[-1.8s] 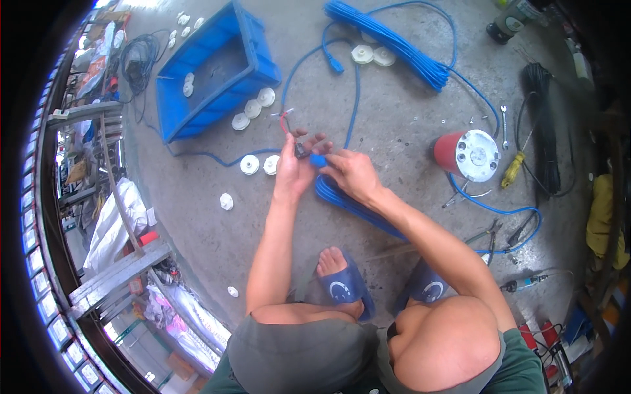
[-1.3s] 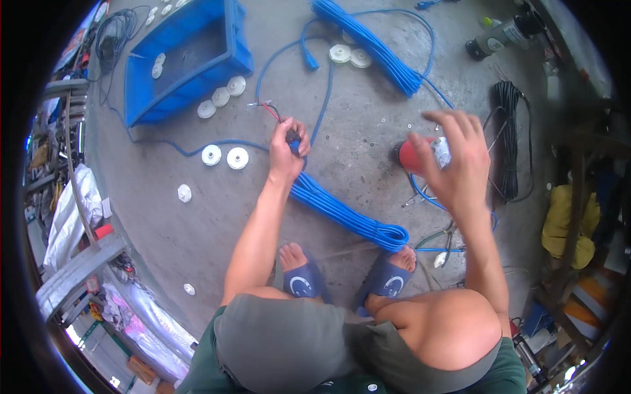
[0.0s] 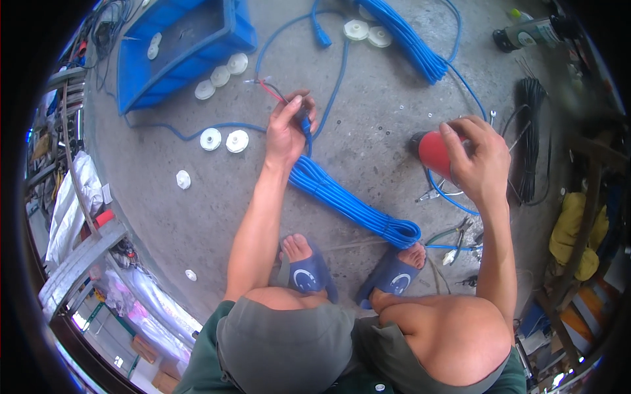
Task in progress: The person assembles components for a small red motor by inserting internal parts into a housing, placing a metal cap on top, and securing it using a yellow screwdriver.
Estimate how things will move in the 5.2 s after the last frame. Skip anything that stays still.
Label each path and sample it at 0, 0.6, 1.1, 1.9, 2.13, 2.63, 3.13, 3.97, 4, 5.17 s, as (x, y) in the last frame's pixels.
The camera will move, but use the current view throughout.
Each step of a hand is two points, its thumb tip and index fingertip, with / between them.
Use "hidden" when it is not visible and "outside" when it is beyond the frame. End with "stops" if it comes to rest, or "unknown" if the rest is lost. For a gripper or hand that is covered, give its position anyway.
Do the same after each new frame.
black socket with red wires: (299, 112) (301, 104) (299, 106) (292, 106) (294, 106) (290, 108) stops
blue plug on a bundled cable: (306, 125) (306, 122) (306, 121) (297, 121) (300, 122) (297, 120) (296, 120) (294, 121) (293, 121) (299, 119)
left hand: (293, 99)/(306, 90) (305, 94)/(317, 89) (307, 122)/(310, 99) (276, 98)/(297, 88) (279, 102)/(298, 95) (280, 103)/(290, 100) (278, 103)/(288, 101) (281, 104)/(292, 97) (280, 104)/(291, 96) (301, 117)/(298, 93)

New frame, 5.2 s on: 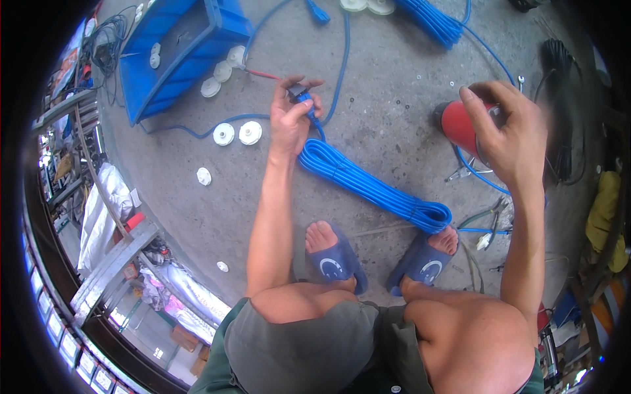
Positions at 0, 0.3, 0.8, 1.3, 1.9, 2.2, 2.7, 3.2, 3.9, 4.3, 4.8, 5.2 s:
red motor with silver metal cap: (467, 124) (466, 124) (464, 125) (466, 127) (466, 130) (458, 134) (464, 135) (464, 136) (479, 139) stops
black socket with red wires: (296, 91) (289, 94) (286, 93) (292, 96) (297, 95) (289, 97) (289, 86) (290, 107) stops
blue plug on a bundled cable: (307, 102) (302, 109) (299, 109) (305, 112) (307, 108) (301, 108) (305, 107) hidden hidden (353, 109) stops
left hand: (309, 100)/(302, 76) (300, 104)/(298, 87) (297, 103)/(299, 87) (301, 104)/(306, 83) (315, 107)/(301, 84) (308, 105)/(291, 80) (294, 83)/(299, 78) (395, 104)/(393, 93) (386, 93)/(384, 89) (329, 95)/(330, 94) (435, 112)/(430, 110) (467, 139)/(460, 129)
right hand: (465, 96)/(476, 95) (465, 96)/(476, 95) (471, 97)/(474, 95) (476, 98)/(479, 93) (478, 98)/(480, 92) (461, 101)/(468, 94) (468, 101)/(473, 96) (462, 100)/(470, 100) (470, 91)/(495, 58) (395, 111)/(400, 99) (366, 103)/(365, 93) (418, 205)/(423, 193)

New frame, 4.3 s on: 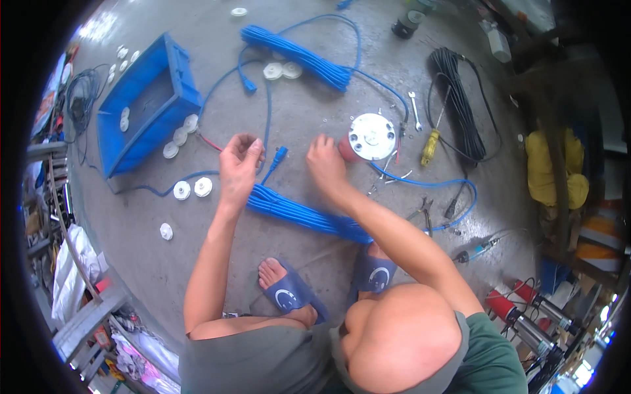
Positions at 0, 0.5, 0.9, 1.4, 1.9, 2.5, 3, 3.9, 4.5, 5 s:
left hand: (261, 140)/(262, 141) (327, 131)/(326, 133) (354, 142)/(349, 138) (358, 141)/(350, 138) (365, 139)/(353, 131) (393, 173)/(356, 132) (330, 131)/(329, 121) (324, 115)/(324, 119) (354, 146)/(350, 141) (345, 140)/(343, 136)
right hand: (317, 152)/(320, 143) (294, 151)/(293, 144) (340, 209)/(341, 199) (394, 141)/(403, 135) (397, 135)/(397, 131) (370, 101)/(368, 105) (378, 96)/(378, 94) (375, 106)/(380, 104) (397, 134)/(399, 132) (408, 142)/(412, 138)

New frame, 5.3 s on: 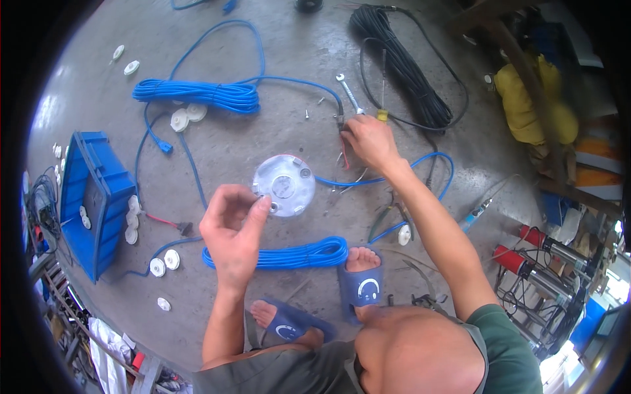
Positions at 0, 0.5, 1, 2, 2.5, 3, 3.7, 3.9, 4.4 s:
red motor with silver metal cap: (284, 185) (284, 185) (284, 185) (284, 185) (284, 185) (297, 177) (299, 181) (297, 182) (292, 185)
yellow-handled screwdriver: (383, 111) (383, 111) (383, 111) (383, 111) (383, 111) (383, 111) (378, 129) (377, 133) (374, 146)
left hand: (262, 202)/(253, 200) (274, 202)/(258, 195) (269, 208)/(258, 188) (270, 204)/(259, 193) (271, 203)/(268, 193) (326, 192)/(267, 150) (334, 191)/(259, 157) (331, 190)/(270, 157) (325, 192)/(265, 161)
right hand: (345, 134)/(351, 131) (341, 112)/(343, 112) (291, 197)/(278, 187) (287, 191)/(292, 186) (317, 174)/(313, 167) (319, 174)/(312, 165) (325, 175)/(318, 169) (324, 179)/(321, 168) (341, 138)/(337, 129)

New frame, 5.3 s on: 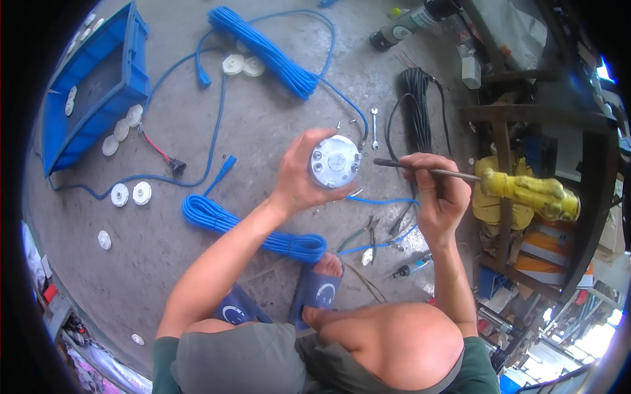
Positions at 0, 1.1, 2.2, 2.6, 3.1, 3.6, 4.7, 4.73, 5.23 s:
yellow-handled screwdriver: (498, 183) (473, 177) (460, 167) (475, 162) (456, 160) (426, 113) (472, 146) (467, 143) (478, 143)
left hand: (346, 182)/(332, 132) (355, 179)/(339, 129) (353, 184)/(336, 131) (350, 182)/(332, 132) (352, 182)/(336, 133) (331, 157)/(329, 147) (464, 213)/(463, 175) (460, 203)/(461, 168) (466, 189)/(466, 143)
right hand: (418, 169)/(416, 163) (378, 179)/(391, 152) (370, 164)/(382, 144) (367, 164)/(380, 163) (345, 157)/(345, 148) (339, 154)/(349, 125) (491, 189)/(519, 141) (482, 178)/(517, 135) (489, 165)/(507, 132)

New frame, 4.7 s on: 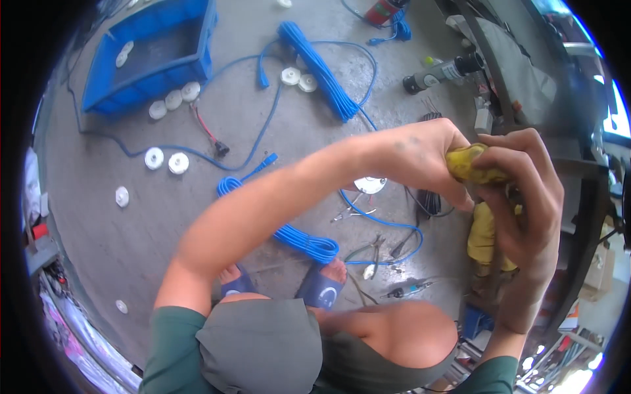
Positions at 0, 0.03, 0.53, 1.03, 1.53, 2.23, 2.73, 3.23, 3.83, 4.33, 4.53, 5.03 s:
red motor with silver metal cap: (368, 180) (368, 180) (368, 180) (368, 180) (351, 169) (461, 158) (405, 159) (354, 161) (358, 152) (366, 157) (371, 159) (394, 163)
yellow-handled screwdriver: (468, 164) (466, 162) (471, 165) (465, 141) (447, 157) (421, 275) (400, 270) (400, 254) (379, 259) (365, 270) (386, 266) (370, 278)
left hand: (461, 210)/(462, 187) (459, 204)/(461, 182) (463, 195)/(465, 167) (455, 181)/(459, 169) (342, 146)/(357, 162) (481, 156)/(457, 133) (409, 136)/(401, 135) (347, 128)/(352, 139) (351, 134)/(352, 125) (332, 136)/(365, 116) (342, 139)/(364, 115) (364, 150)/(394, 123)
right hand: (477, 181)/(491, 154) (472, 175)/(491, 153) (477, 171)/(488, 154) (469, 158)/(475, 120) (448, 135)/(480, 137) (409, 295)/(428, 286) (396, 291)/(415, 273) (396, 276)/(414, 258) (392, 274)/(378, 266) (381, 287)/(379, 271) (388, 284)/(387, 276) (388, 287)/(363, 292)

